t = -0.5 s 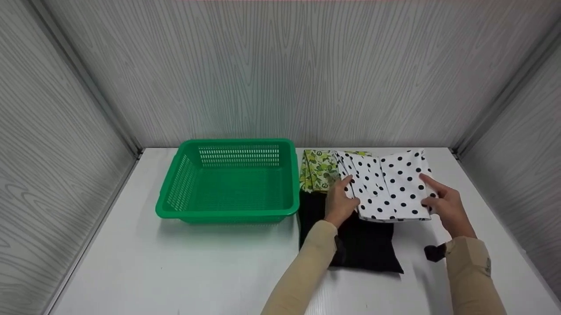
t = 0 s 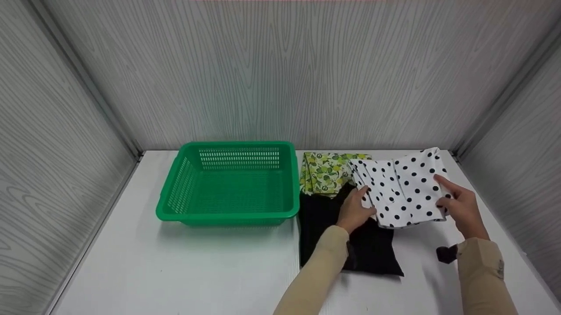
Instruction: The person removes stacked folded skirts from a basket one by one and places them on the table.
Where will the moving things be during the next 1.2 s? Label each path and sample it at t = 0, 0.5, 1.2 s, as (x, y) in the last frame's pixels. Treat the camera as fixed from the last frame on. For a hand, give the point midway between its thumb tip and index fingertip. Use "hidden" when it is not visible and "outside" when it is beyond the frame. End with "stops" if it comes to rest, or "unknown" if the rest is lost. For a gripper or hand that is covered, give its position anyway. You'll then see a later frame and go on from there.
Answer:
white polka-dot folded skirt: (401, 189) (419, 193) (426, 198)
left hand: (367, 193) (389, 206) (395, 214)
right hand: (433, 185) (449, 187) (454, 201)

